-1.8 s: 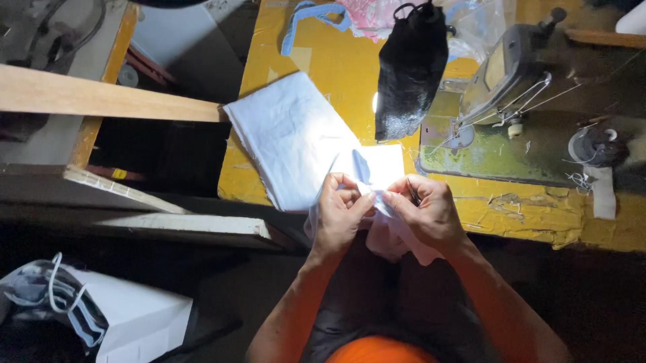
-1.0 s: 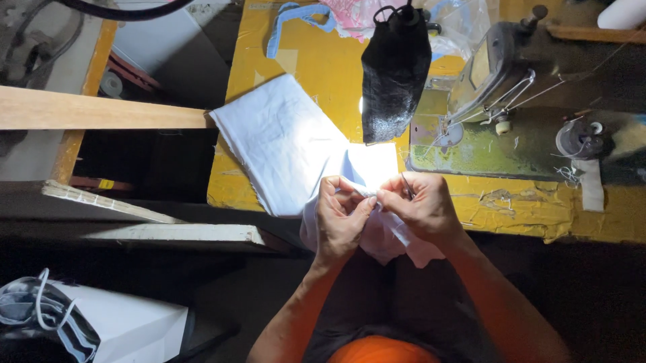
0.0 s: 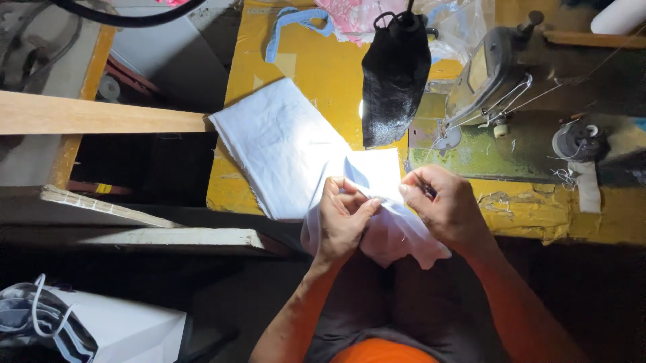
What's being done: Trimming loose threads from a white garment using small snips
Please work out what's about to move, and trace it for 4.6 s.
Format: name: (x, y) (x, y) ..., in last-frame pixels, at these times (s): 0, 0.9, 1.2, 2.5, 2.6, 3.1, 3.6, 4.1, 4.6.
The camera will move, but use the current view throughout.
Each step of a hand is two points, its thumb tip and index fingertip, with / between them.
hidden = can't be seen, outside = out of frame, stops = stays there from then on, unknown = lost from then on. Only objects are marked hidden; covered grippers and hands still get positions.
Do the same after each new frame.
small thread snips: (428, 191) (405, 206) (407, 210) (404, 210) (404, 210) (401, 206) (433, 194) (402, 205) (404, 206)
right hand: (404, 187)/(408, 190) (390, 206)/(393, 206) (392, 211)/(400, 201) (389, 210)/(397, 206) (388, 209)/(397, 204) (390, 202)/(398, 198) (405, 189)/(416, 179) (387, 203)/(394, 198) (390, 204)/(397, 199)

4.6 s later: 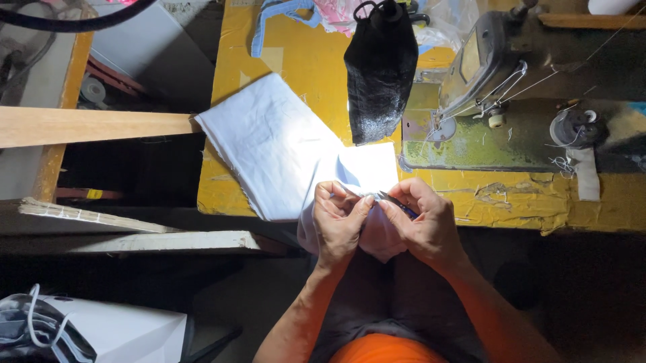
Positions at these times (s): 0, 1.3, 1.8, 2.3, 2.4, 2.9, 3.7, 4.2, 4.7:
small thread snips: (398, 204) (380, 210) (409, 198) (403, 198) (407, 191) (408, 192) (403, 171) (402, 177) (409, 188)
left hand: (369, 196)/(344, 194) (372, 201)/(352, 201) (370, 199)/(347, 190) (369, 199)/(346, 189) (369, 200)/(346, 189) (369, 189)/(361, 173) (373, 208)/(375, 185) (378, 202)/(373, 200) (378, 202)/(375, 198)
right hand: (383, 202)/(391, 197) (381, 204)/(389, 201) (392, 207)/(398, 190) (389, 197)/(387, 195) (388, 188)/(393, 181) (386, 189)/(387, 191) (386, 184)/(389, 194) (389, 185)/(392, 194) (385, 185)/(386, 195)

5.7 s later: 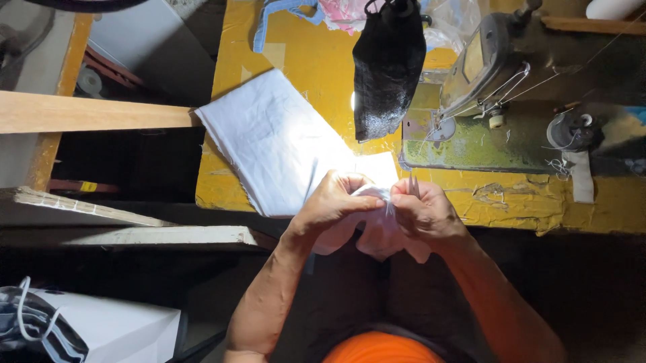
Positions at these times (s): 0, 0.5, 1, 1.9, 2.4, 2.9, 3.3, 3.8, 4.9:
white garment: (373, 214) (371, 214) (377, 215) (375, 217) (373, 217) (374, 216) (373, 211) (362, 203) (368, 212)
small thread snips: (413, 188) (403, 211) (425, 190) (419, 191) (402, 203) (406, 200) (409, 199) hidden (400, 203)
left hand: (382, 204)/(376, 199) (384, 203)/(376, 198) (384, 206)/(376, 201) (390, 208)/(381, 202) (386, 207)/(380, 201) (383, 206)/(377, 199) (369, 199)/(365, 169) (369, 204)/(367, 218) (368, 194)/(369, 205)
right hand: (390, 197)/(392, 204) (382, 208)/(388, 202) (404, 196)/(405, 198) (397, 202)/(412, 169) (392, 206)/(392, 198) (392, 201)/(393, 194) (386, 198)/(386, 196) (380, 224)/(373, 217) (379, 196)/(384, 202)

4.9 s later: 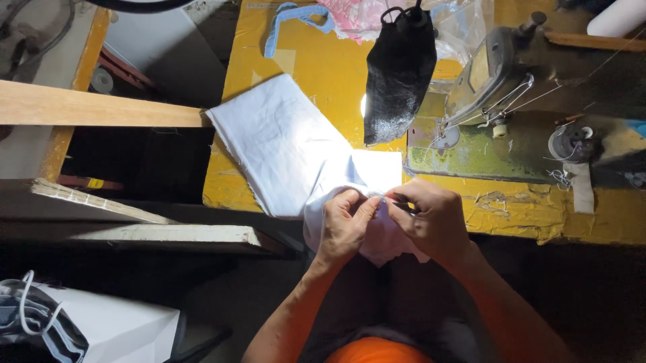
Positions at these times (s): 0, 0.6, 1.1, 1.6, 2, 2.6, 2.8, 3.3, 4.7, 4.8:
small thread snips: (406, 206) (434, 192) (400, 201) stops
left hand: (374, 197)/(374, 207) (377, 192)/(374, 204) (375, 194)/(374, 201) (381, 192)/(380, 198) stops
right hand: (385, 199)/(390, 204) (407, 190)/(412, 196) (387, 200)/(383, 203) stops

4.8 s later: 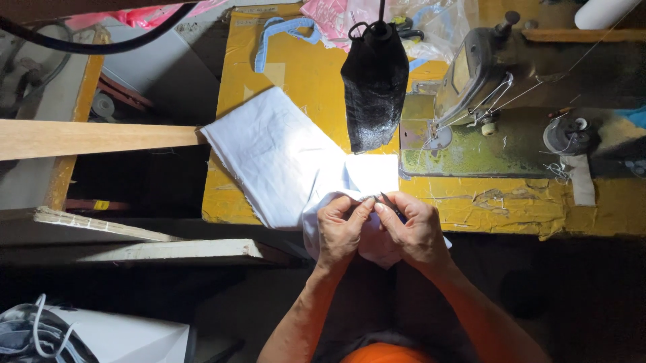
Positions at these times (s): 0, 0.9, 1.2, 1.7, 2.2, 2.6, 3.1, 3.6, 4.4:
white garment: (371, 217) (369, 217) (371, 217) (371, 217) (368, 212) (364, 236) (358, 235) (357, 232) (358, 240)
small thread snips: (392, 205) (393, 210) (391, 208) (391, 207) (396, 227) (400, 245) (397, 216) (395, 193) (410, 186)
left hand: (371, 198)/(371, 203) (367, 200)/(367, 207) (366, 202)/(366, 208) (368, 203)/(368, 208) (358, 212)/(358, 214) (349, 222)/(359, 225) (351, 213)/(350, 214) (351, 202)/(351, 210) (361, 206)/(361, 212)
right hand: (379, 205)/(374, 209) (380, 209)/(380, 218) (382, 207)/(388, 216) (384, 205)/(391, 220) (385, 184)/(388, 180) (353, 298)/(379, 312) (361, 201)/(359, 216) (368, 199)/(373, 202) (393, 190)/(407, 170)

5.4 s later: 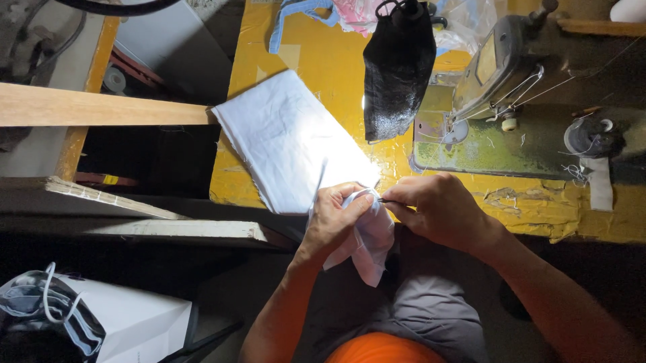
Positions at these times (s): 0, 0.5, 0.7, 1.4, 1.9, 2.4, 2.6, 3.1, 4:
white garment: (367, 230) (368, 230) (366, 226) (364, 228) (390, 223) (396, 228) (398, 231) (404, 213) (399, 210)
small thread snips: (394, 202) (398, 190) (405, 190) (404, 197) (431, 177) (432, 171) (428, 176) (454, 161) (442, 164)
left hand: (373, 197)/(373, 204) (373, 197)/(373, 203) (373, 195)/(372, 199) (371, 191)/(369, 195) (370, 204)/(379, 203) (372, 204)/(373, 213) (390, 204)/(385, 217) (391, 180)/(396, 189) (390, 182)/(396, 184)
right hand: (390, 204)/(391, 205) (376, 202)/(374, 207) (381, 192)/(385, 202) (382, 205)/(392, 191) (414, 185)/(403, 190) (412, 176)/(409, 181) (405, 185)/(402, 192) (425, 171)/(425, 149) (418, 165)/(420, 175)

